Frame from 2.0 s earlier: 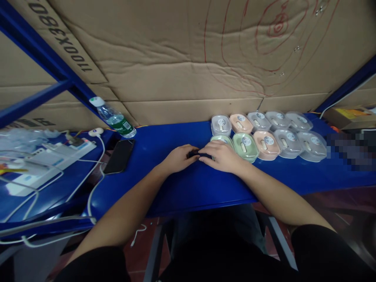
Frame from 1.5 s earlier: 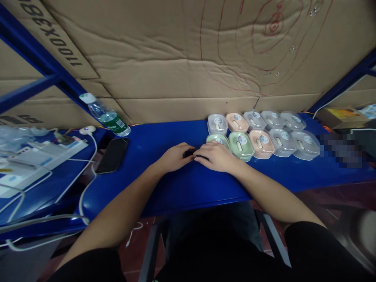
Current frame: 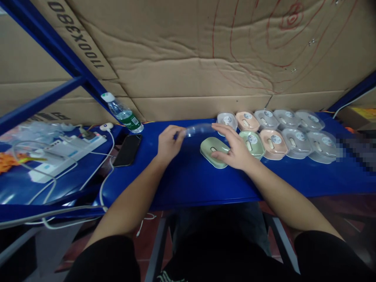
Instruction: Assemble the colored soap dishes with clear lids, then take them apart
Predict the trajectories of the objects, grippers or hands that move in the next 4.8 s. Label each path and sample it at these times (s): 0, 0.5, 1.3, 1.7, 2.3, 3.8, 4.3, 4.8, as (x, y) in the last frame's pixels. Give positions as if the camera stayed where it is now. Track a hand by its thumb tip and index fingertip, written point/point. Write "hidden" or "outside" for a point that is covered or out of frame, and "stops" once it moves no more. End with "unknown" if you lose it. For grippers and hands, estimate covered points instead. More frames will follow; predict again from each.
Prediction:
clear soap dish lid: (197, 130) (163, 129) (155, 128) stops
green soap dish body: (214, 152) (214, 153) (211, 151) (208, 145) (206, 144) (187, 122) (175, 129) (174, 129)
white soap dish tray: hidden hidden hidden hidden hidden (207, 152) (206, 146) (194, 136)
left hand: (183, 131)/(184, 130) (161, 129)/(151, 126) (165, 132)/(162, 129) (172, 128)/(168, 124) (201, 155)/(199, 130) (190, 139)/(182, 136) (185, 140)/(176, 143) (183, 135)/(172, 131)
right hand: (209, 153)/(208, 129) (207, 159)/(204, 145) (210, 164)/(206, 143) (209, 158)/(204, 142) (207, 153)/(205, 139) (211, 141)/(212, 134) (204, 163)/(206, 143) (204, 162)/(199, 150)

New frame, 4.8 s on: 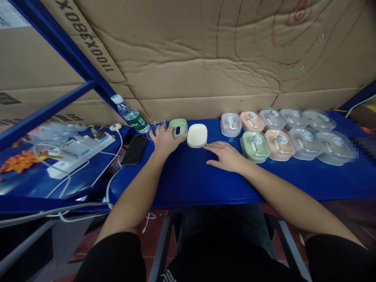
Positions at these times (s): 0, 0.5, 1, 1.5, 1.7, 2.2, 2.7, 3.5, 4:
white soap dish tray: (197, 136) (200, 127) stops
clear soap dish lid: (231, 123) (231, 123) (229, 127) (212, 142) (211, 138) (185, 136) (160, 127) (156, 129) (156, 129)
gray soap dish body: (231, 127) (231, 127) (227, 132) (211, 145) (213, 145) (215, 147) (212, 147) (210, 144) (215, 142)
left hand: (186, 135)/(177, 131) (187, 137)/(177, 128) (188, 138)/(179, 128) (192, 134)/(185, 124) (198, 143)/(195, 127) (172, 127)/(172, 119) (148, 128)/(142, 123) (200, 148)/(203, 134) (208, 159)/(207, 138)
right hand: (207, 161)/(202, 149) (211, 157)/(209, 142) (215, 147)/(217, 129) (208, 157)/(208, 139) (208, 153)/(208, 134) (222, 133)/(211, 134) (208, 159)/(207, 144) (208, 154)/(208, 139) (234, 125)/(228, 134)

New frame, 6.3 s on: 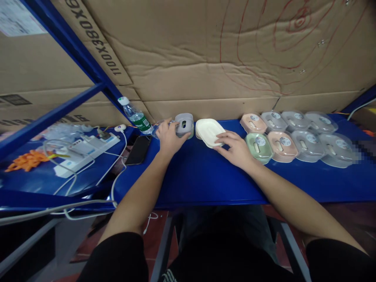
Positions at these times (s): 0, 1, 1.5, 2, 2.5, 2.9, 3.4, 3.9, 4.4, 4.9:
white soap dish tray: (210, 132) (203, 127) stops
clear soap dish lid: (259, 146) (259, 146) (240, 145) (223, 145) (214, 141) (145, 113) (163, 127) stops
green soap dish body: (259, 150) (259, 150) (241, 149) (222, 149) (220, 154) (220, 154) (221, 153) (216, 150) (215, 143) (213, 146)
left hand: (188, 134)/(180, 124) (207, 150)/(207, 139) (209, 149)/(206, 134) (207, 147)/(204, 130) (205, 145)/(207, 136) (142, 123)/(134, 115) (158, 125)/(146, 121) (175, 128)/(161, 113) (211, 160)/(205, 126) (212, 161)/(207, 126)
right hand: (215, 147)/(214, 144) (209, 146)/(209, 133) (226, 144)/(232, 128) (221, 158)/(221, 136) (215, 153)/(216, 131) (219, 147)/(217, 129) (216, 154)/(214, 138) (216, 162)/(213, 142) (214, 157)/(212, 139) (213, 157)/(212, 140)

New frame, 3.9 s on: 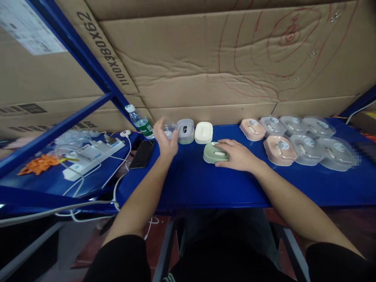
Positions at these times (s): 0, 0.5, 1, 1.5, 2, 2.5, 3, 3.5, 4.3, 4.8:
green soap dish body: (216, 154) (215, 147) (214, 149) (213, 146) (220, 142) (184, 123) (184, 127) stops
white soap dish tray: hidden hidden (214, 161) (218, 160) (218, 160) (218, 158) (216, 154) (208, 130) (203, 129) (203, 129)
clear soap dish lid: (253, 128) (253, 128) (253, 128) (253, 128) (253, 128) (253, 128) (253, 128) (253, 128) (256, 128) (230, 135)
pink soap dish body: (253, 132) (253, 132) (253, 132) (253, 132) (253, 132) (253, 132) (253, 132) (253, 132) (257, 133) (230, 138)
left hand: (177, 133)/(164, 119) (211, 164)/(205, 131) (213, 164)/(207, 131) (201, 147)/(203, 142) (209, 161)/(209, 144) (187, 135)/(181, 132) (189, 138)/(183, 135) (189, 138)/(185, 132) stops
right hand: (216, 165)/(213, 146) (214, 160)/(213, 142) (214, 160)/(212, 144) (216, 154)/(217, 135) (232, 129)/(231, 131) (224, 154)/(225, 149) (227, 150)/(230, 153) (218, 133)/(220, 135) (232, 127)/(237, 120) (230, 144)/(233, 130)

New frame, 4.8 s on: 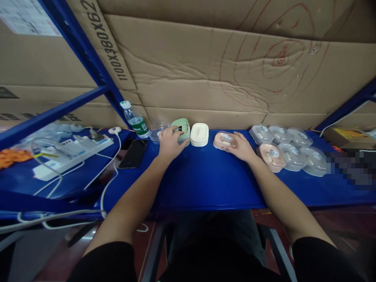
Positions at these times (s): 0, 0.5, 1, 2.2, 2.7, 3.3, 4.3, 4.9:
clear soap dish lid: (225, 140) (219, 147) (217, 148) (162, 130) (156, 133) stops
pink soap dish body: (225, 143) (224, 145) (224, 145) (223, 145) (209, 154) (213, 151) (214, 138) (179, 124)
left hand: (187, 141)/(184, 135) (203, 153)/(203, 139) (208, 165)/(201, 155) (165, 129)/(160, 123) (208, 165)/(207, 145) (207, 164)/(209, 145) (203, 153)/(198, 144) (183, 138)/(176, 129)
right hand: (224, 148)/(227, 136) (229, 142)/(228, 139) (230, 137)/(227, 136) (223, 154)/(225, 140) (212, 166)/(211, 153) (215, 155)/(216, 147) (230, 138)/(229, 133) (216, 158)/(214, 148)

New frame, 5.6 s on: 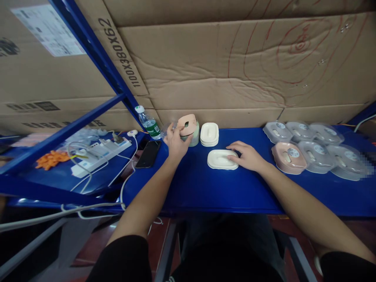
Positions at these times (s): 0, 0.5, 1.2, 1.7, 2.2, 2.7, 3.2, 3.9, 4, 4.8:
white soap dish tray: (223, 159) (223, 159) (229, 134) (207, 129) stops
clear soap dish lid: (289, 155) (289, 155) (289, 155) (289, 155) (289, 155) (289, 155) (289, 155) (229, 151) (227, 152) (225, 140)
pink soap dish body: (289, 160) (289, 160) (289, 160) (289, 160) (289, 160) (289, 160) (289, 160) (229, 156) stops
left hand: (191, 137)/(183, 128) (191, 137)/(181, 126) (191, 138)/(180, 124) (193, 137)/(177, 122) (193, 138)/(178, 123) (194, 138)/(178, 123) (195, 136)/(176, 120) (205, 141)/(191, 123) (206, 142)/(193, 124) (215, 154)/(214, 147)
right hand: (227, 156)/(224, 150) (230, 174)/(224, 155) (228, 143)/(235, 131) (204, 136)/(214, 128) (203, 139)/(214, 131) (204, 140)/(212, 138) (231, 137)/(238, 128) (232, 166)/(229, 147) (231, 165)/(227, 146) (234, 131)/(235, 131)

